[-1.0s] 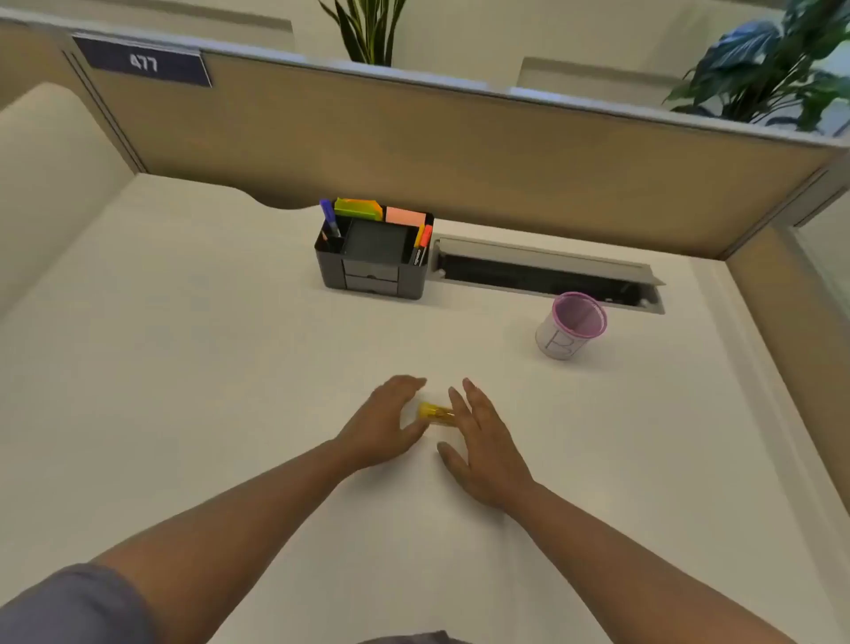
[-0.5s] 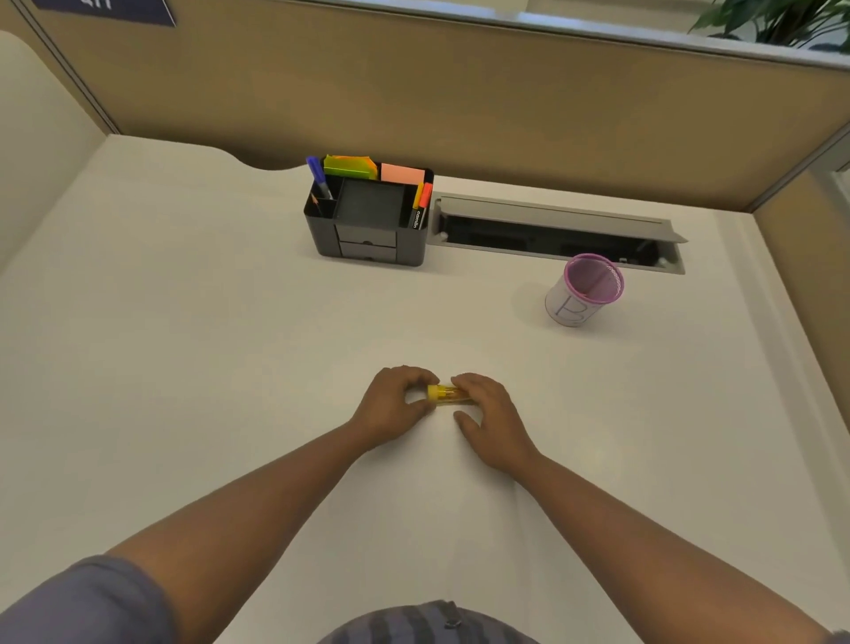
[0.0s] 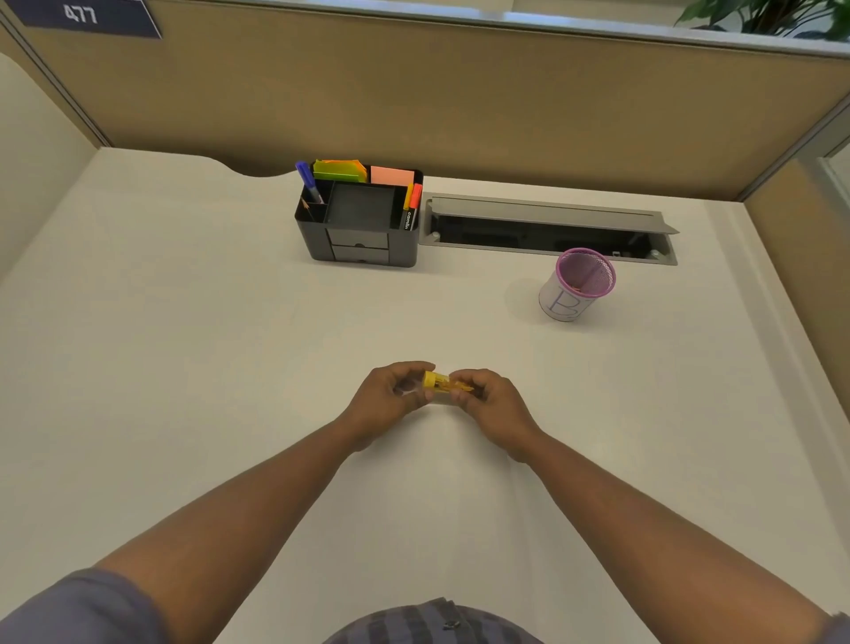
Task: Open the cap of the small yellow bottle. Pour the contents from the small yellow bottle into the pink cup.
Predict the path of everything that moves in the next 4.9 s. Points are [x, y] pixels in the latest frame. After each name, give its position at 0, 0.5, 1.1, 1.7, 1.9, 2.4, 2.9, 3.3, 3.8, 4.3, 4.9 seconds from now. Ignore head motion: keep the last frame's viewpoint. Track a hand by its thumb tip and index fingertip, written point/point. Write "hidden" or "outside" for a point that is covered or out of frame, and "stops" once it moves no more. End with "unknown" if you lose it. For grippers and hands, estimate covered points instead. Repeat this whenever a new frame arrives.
small translucent yellow bottle: [452, 385] [447, 384] [445, 386] [446, 382] [444, 383] [448, 378] [491, 348] [591, 291] [602, 284] stops
small yellow bottle cap: [429, 380] [428, 379] [427, 379] [427, 376] [424, 370] [421, 365] [429, 355] [435, 345] stops
left hand: [430, 393]/[434, 371] [431, 391]/[433, 370] [430, 392]/[434, 375] [432, 389]/[437, 367] [431, 383]/[435, 362] [428, 376]/[428, 358] [434, 363]/[435, 353] [442, 346]/[441, 344] stops
right hand: [454, 391]/[450, 377] [449, 394]/[447, 380] [453, 393]/[445, 381] [451, 392]/[446, 375] [450, 393]/[445, 380] [453, 393]/[450, 378] [489, 366]/[495, 354] [588, 298]/[597, 287] [600, 286]/[613, 272] stops

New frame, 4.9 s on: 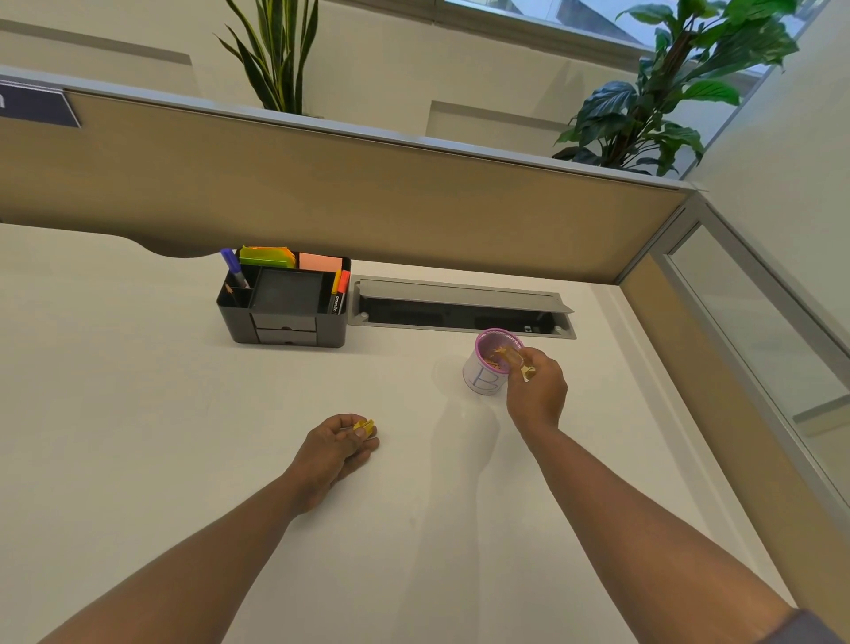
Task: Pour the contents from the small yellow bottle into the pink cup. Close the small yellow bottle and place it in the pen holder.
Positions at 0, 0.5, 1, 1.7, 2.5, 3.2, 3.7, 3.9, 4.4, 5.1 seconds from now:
small translucent yellow bottle: [515, 361] [519, 355] [516, 340] [520, 358] [380, 424] [374, 437] [374, 440] [369, 443] [363, 417] [292, 292]
small yellow bottle cap: [364, 428] [364, 427] [364, 427] [366, 431] [340, 421] [348, 436] [351, 436] [347, 431] [343, 407] [270, 287]
left hand: [368, 428]/[368, 425] [366, 428]/[369, 426] [365, 427]/[367, 425] [370, 434]/[369, 428] [340, 432]/[345, 410] [346, 446]/[353, 426] [349, 445]/[357, 427] [350, 443]/[356, 427] [325, 447]/[330, 413] [302, 405]/[321, 399]
right hand: [515, 358]/[522, 351] [515, 354]/[530, 342] [513, 343]/[525, 324] [525, 367]/[544, 360] [401, 435]/[403, 418] [396, 443]/[391, 433] [392, 450]/[390, 442] [379, 460]/[384, 449] [379, 428]/[376, 419] [309, 299]/[303, 291]

